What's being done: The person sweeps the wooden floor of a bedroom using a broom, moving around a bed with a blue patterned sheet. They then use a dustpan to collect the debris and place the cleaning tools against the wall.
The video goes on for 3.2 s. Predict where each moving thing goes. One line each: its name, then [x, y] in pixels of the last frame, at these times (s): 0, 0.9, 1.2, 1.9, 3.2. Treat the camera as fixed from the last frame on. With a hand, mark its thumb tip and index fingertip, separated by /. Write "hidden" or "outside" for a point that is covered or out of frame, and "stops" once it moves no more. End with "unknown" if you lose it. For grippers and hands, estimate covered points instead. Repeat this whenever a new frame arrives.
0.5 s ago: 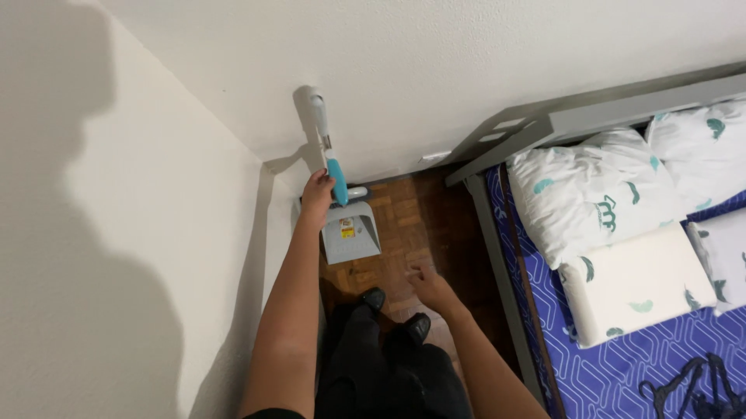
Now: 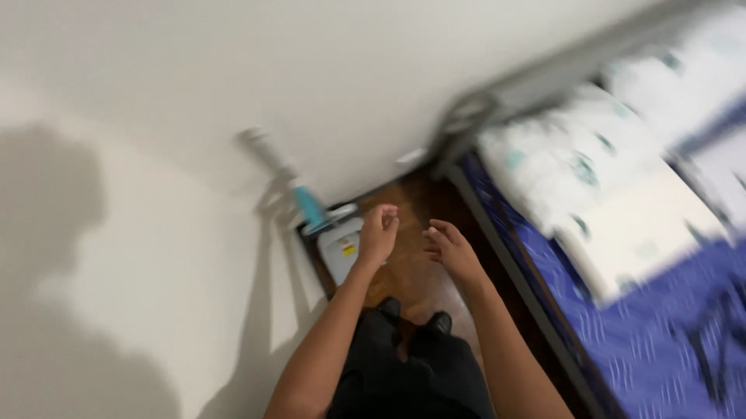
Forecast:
left hand: [397, 222]/[395, 212] outside outside outside outside
right hand: [433, 231]/[433, 226] outside outside outside outside

